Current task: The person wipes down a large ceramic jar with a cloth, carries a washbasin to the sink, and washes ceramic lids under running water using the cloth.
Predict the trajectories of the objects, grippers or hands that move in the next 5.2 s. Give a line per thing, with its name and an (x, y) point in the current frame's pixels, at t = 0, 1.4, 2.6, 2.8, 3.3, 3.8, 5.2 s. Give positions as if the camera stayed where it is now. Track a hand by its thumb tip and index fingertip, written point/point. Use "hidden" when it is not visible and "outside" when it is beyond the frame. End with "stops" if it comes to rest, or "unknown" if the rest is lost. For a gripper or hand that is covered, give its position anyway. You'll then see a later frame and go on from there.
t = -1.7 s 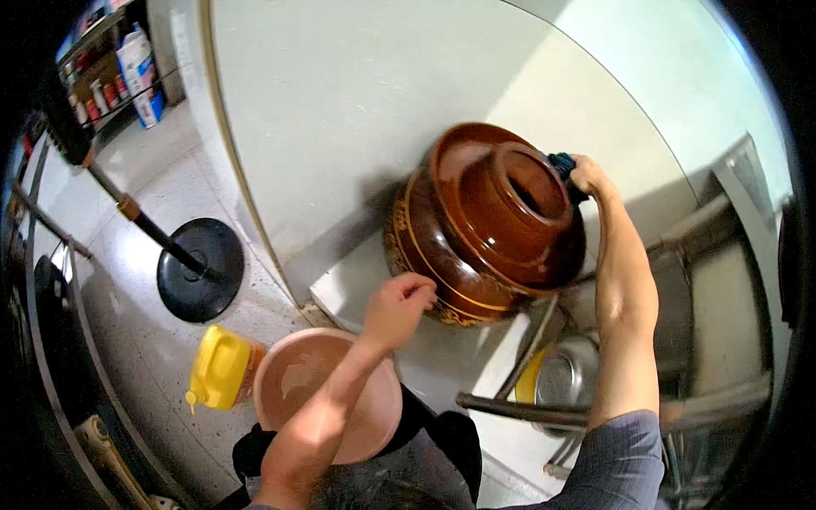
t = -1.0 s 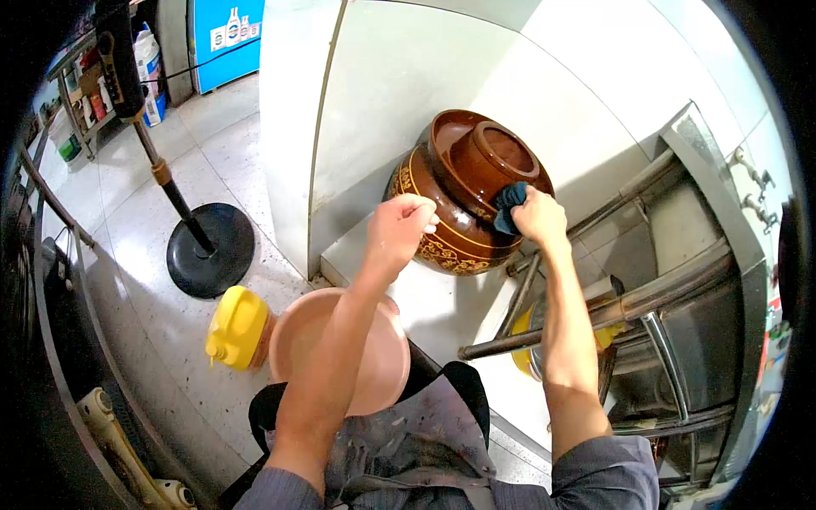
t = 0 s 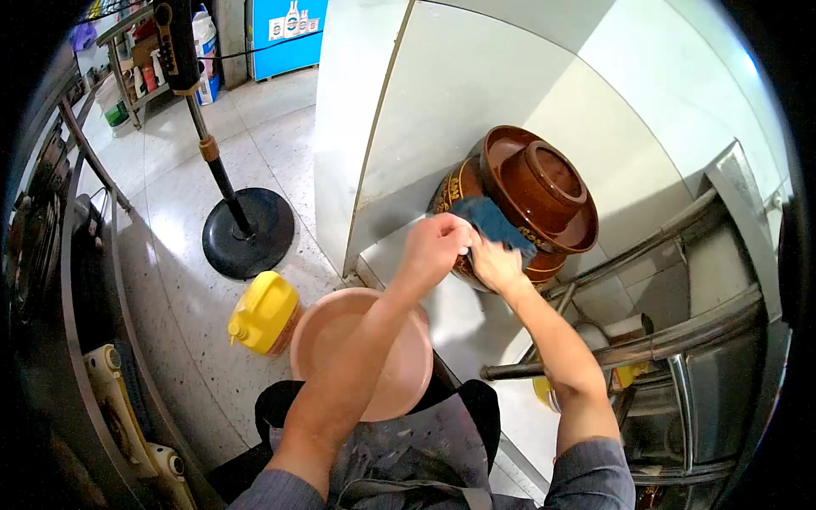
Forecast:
dark teal cloth: (492, 224) (552, 275) (574, 258) (567, 266) (546, 269) (551, 275) (552, 148)
left hand: (467, 229)/(469, 233) (473, 246)/(474, 250) (500, 178)/(482, 147) (504, 179)/(487, 148) (507, 178)/(493, 145) (493, 175)/(483, 149) (496, 178)/(477, 146)
right hand: (476, 251)/(472, 230) (548, 272)/(562, 264) (577, 262)/(576, 260) (560, 262)/(555, 265) (530, 262)/(530, 264) (570, 267)/(561, 265) (549, 155)/(552, 146)

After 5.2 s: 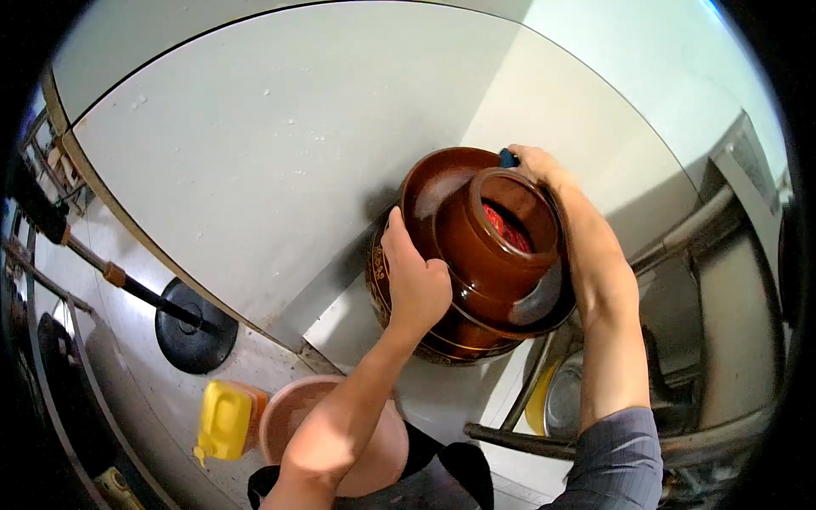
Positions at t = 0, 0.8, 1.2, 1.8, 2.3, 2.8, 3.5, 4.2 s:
dark teal cloth: (509, 159) (551, 188) (566, 255) (449, 277) (459, 281) (449, 193) (563, 236) (531, 277)
right hand: (506, 172)/(509, 155) (556, 212)/(556, 191) (552, 279)/(553, 275) (458, 191)/(458, 168) (455, 259)/(430, 231) (470, 167)/(473, 168) (567, 227)/(571, 228) (530, 302)/(534, 303)

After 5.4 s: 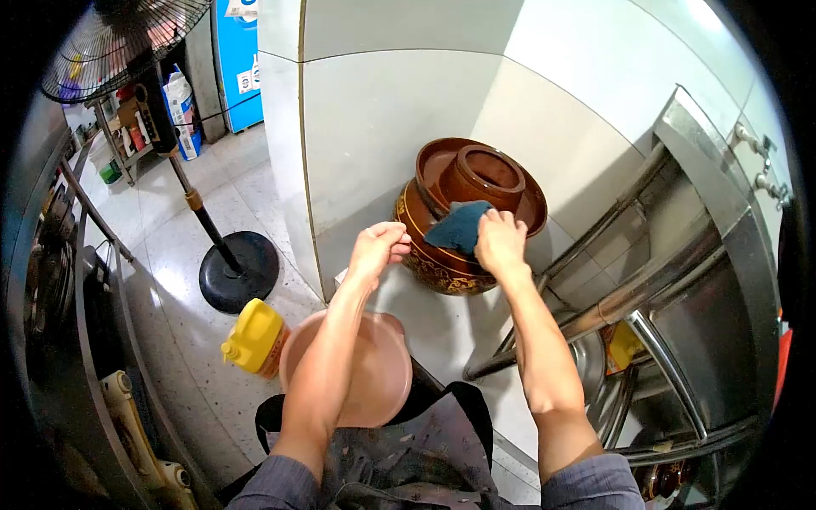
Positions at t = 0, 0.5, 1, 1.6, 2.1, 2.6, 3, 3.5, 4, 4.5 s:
dark teal cloth: (458, 227) (516, 231) (517, 160) (443, 146) (435, 202) (457, 182) (468, 167) (516, 210) (394, 188) (496, 253)
left hand: (398, 226)/(406, 227) (421, 225)/(424, 226) (438, 184)/(414, 169) (436, 191)/(411, 171) (439, 241)/(425, 225) (420, 281)/(416, 266) (418, 265)/(415, 255) (432, 274)/(431, 265) (417, 276)/(415, 264) (419, 291)/(417, 282)
right hand: (486, 234)/(485, 224) (535, 204)/(536, 204) (526, 164)/(522, 154) (447, 141)/(434, 137) (438, 193)/(426, 194) (467, 189)/(463, 160) (487, 142)/(490, 141) (529, 209)/(535, 206) (406, 177)/(427, 178) (523, 242)/(519, 223)

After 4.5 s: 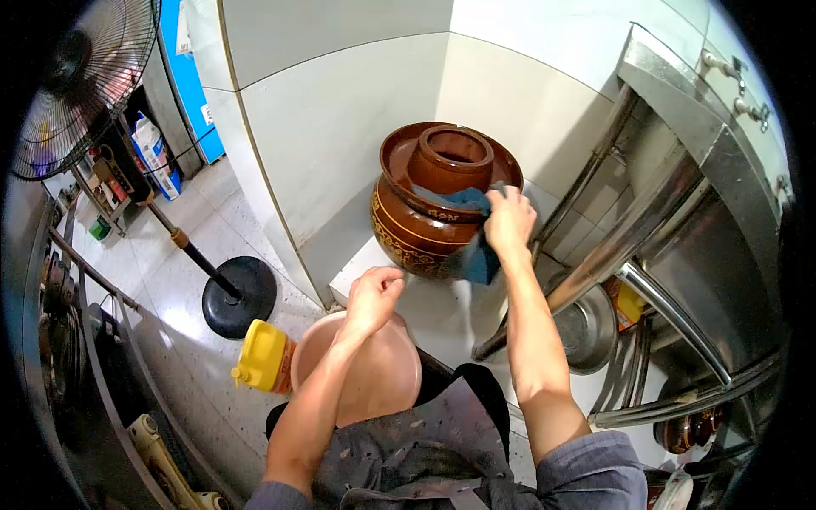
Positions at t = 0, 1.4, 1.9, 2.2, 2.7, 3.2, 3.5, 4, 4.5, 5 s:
dark teal cloth: (474, 229) (444, 295) (368, 329) (346, 334) (292, 305) (289, 296) (290, 326) (278, 444) hidden hidden
pink plastic washbasin: (356, 371) (356, 371) (356, 371) (356, 371) (357, 374) (370, 384) (380, 390) (362, 398) (269, 422) hidden
left hand: (400, 283)/(398, 275) (370, 273)/(366, 266) (347, 285)/(374, 298) (328, 301)/(339, 298) (262, 274)/(276, 266) (262, 269)/(279, 265) (258, 300)/(281, 294) (169, 367)/(242, 349) unknown
right hand: (499, 214)/(492, 195) (437, 310)/(419, 304) (378, 304)/(368, 279) (375, 311)/(379, 274) (401, 388)/(407, 392) (409, 414)/(410, 414) (431, 425)/(434, 424) (490, 463)/(481, 464) unknown

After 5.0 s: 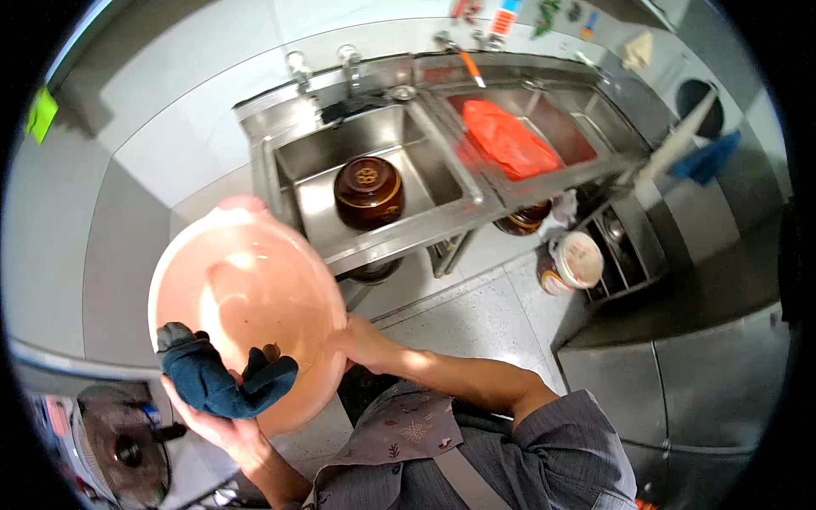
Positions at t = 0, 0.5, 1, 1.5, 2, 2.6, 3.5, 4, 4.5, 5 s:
dark teal cloth: (219, 377) (257, 309) (422, 208) (567, 143) (581, 101) (590, 106) (601, 124) stops
pink plastic washbasin: (247, 319) (453, 207) (621, 207) (661, 197) (662, 146) (642, 111) (631, 97) (632, 98) (636, 113) (667, 188)
left hand: (163, 376)/(176, 346) (184, 287)/(212, 271) (374, 171)/(399, 166) (551, 111)/(562, 114) (568, 79)/(576, 80) (578, 84)/(579, 85) (592, 102)/(587, 101) (596, 102)/(592, 101) stops
right hand: (323, 343)/(315, 333) (503, 283)/(495, 272) (639, 262)/(632, 261) (673, 236)/(669, 236) (674, 178)/(672, 180) (655, 142)/(661, 140) (658, 129)/(664, 118) (659, 130)/(664, 119) (662, 144)/(666, 136) (660, 218)/(656, 219)

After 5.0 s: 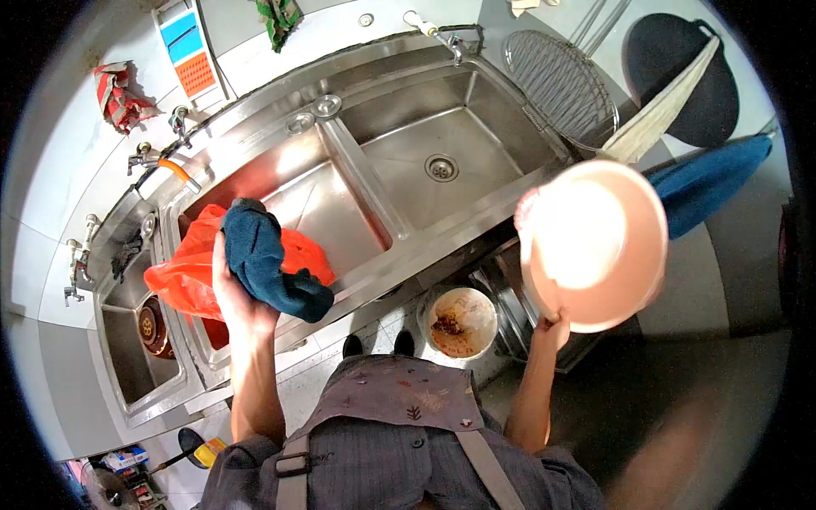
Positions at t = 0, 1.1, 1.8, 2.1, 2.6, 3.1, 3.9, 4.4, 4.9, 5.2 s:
dark teal cloth: (265, 264) (292, 273) (278, 289) (217, 358) (145, 412) (91, 375) (118, 325) (123, 309) (108, 301) (114, 299)
pink plastic washbasin: (593, 245) (551, 272) stops
left hand: (216, 236)/(245, 209) (252, 233)/(272, 232) (228, 261)/(253, 236) (172, 350)/(194, 323) (127, 429)/(135, 412) (109, 390)/(127, 373) (106, 321)/(112, 311) (110, 300)/(122, 296) (94, 298)/(105, 302) (104, 302)/(105, 298)
right hand: (564, 308)/(560, 304) (483, 375)/(477, 371) (459, 329)/(458, 326) (320, 343)/(316, 304) (145, 393)/(144, 382) (81, 364)/(78, 355) (81, 263)/(89, 256) (114, 298)/(122, 299) (104, 282)/(108, 280) (98, 262)/(104, 258)

